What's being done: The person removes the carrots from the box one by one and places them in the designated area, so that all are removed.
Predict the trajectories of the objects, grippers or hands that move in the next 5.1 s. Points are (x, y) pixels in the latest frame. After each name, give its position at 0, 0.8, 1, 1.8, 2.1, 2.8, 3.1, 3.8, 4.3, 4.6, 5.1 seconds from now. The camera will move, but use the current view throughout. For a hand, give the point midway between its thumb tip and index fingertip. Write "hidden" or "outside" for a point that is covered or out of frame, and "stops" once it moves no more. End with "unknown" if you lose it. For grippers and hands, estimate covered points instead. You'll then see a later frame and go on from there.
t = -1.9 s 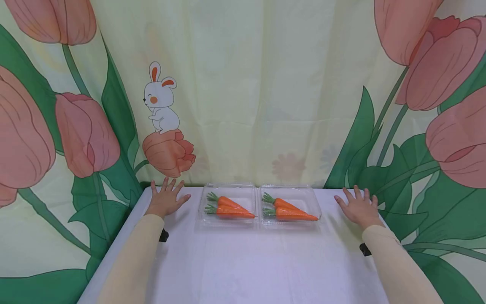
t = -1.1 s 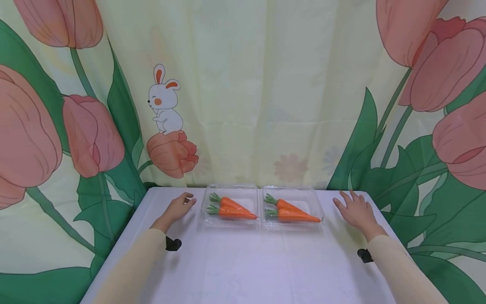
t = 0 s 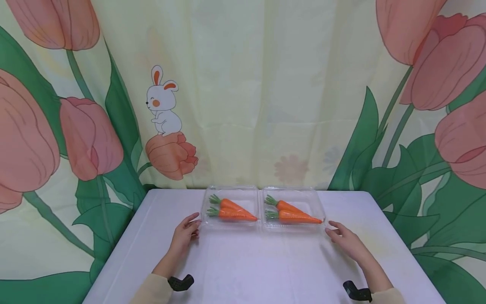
clear plastic clamshell box: (231, 209) (228, 227) (229, 231) (245, 230) (251, 231) (260, 231) (260, 232) stops
closed clear box of carrots: (293, 209) (293, 209) (293, 209) (305, 208) (311, 208) (316, 207) stops
orange carrot with green top: (232, 215) (229, 235) (231, 239) (245, 239) (252, 240) (262, 241) stops
orange carrot with green top: (232, 206) (230, 225) (230, 228) (245, 229) (251, 230) (259, 230) stops
left hand: (200, 219) (192, 240) (193, 244) (210, 246) (217, 246) (228, 247) (228, 249) (228, 254) (229, 256) (225, 250) (221, 232)
right hand: (330, 227) (305, 248) (300, 250) (291, 245) (290, 246) (296, 249) (296, 251) stops

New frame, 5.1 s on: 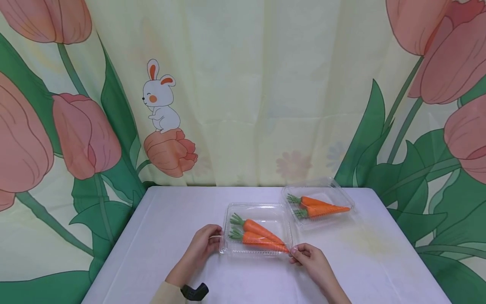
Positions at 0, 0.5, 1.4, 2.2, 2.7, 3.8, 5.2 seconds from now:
orange carrot with green top: (259, 240) (259, 240) (260, 242) (258, 252) stops
orange carrot with green top: (258, 229) (259, 229) (258, 230) (255, 240) stops
right hand: (295, 252) (295, 253) (297, 242) (301, 225) (306, 212) (303, 195) (294, 197)

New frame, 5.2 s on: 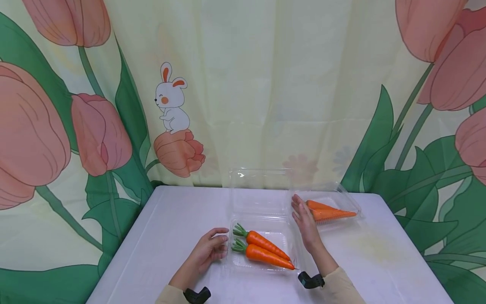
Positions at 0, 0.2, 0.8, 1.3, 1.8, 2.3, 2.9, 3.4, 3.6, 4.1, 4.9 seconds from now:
orange carrot with green top: (264, 255) (264, 255) (264, 255) (264, 255) (264, 255) (264, 255) (262, 255) (262, 254) (262, 254) (261, 254) (263, 237)
right hand: (300, 200) (299, 200) (294, 204) (295, 205) (289, 212) (274, 228) (260, 252) (261, 258) (260, 257) (260, 254) (261, 234)

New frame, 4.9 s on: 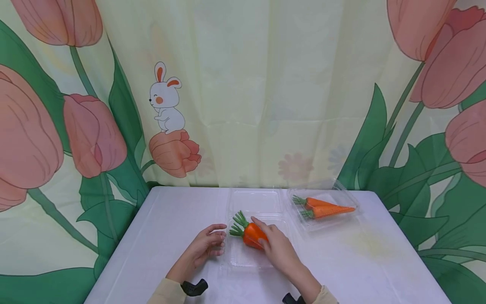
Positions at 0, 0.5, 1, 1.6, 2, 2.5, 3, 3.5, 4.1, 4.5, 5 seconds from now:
orange carrot with green top: (259, 236) (266, 227) (270, 228) (284, 233) (291, 237) (303, 246) (310, 256) (313, 269) (313, 258) (306, 250) (305, 253)
right hand: (258, 233) (267, 219) (274, 218) (289, 222) (297, 226) (307, 234) (314, 244) (317, 256) (317, 246) (311, 239) (309, 242)

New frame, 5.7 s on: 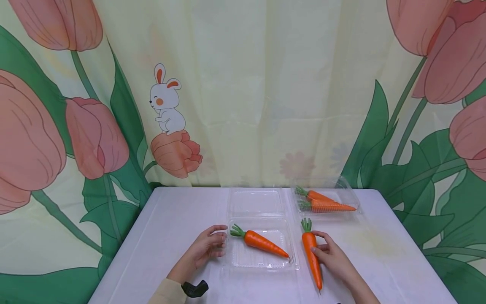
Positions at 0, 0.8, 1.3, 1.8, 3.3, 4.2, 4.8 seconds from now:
right hand: (315, 242) (319, 239) (321, 238) (319, 232) (273, 233) (261, 243) (262, 244)

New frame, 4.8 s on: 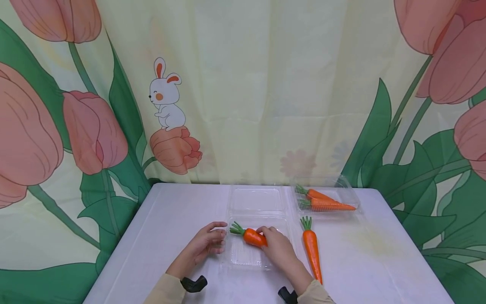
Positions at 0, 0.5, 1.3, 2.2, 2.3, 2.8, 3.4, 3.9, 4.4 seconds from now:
orange carrot with green top: (258, 239) (258, 239) (259, 239) (258, 235) (258, 234) (257, 227) (262, 222) (265, 223) (267, 224)
right hand: (261, 242) (263, 243) (263, 242) (262, 238) (262, 237) (262, 230) (267, 222) (270, 221) (273, 223)

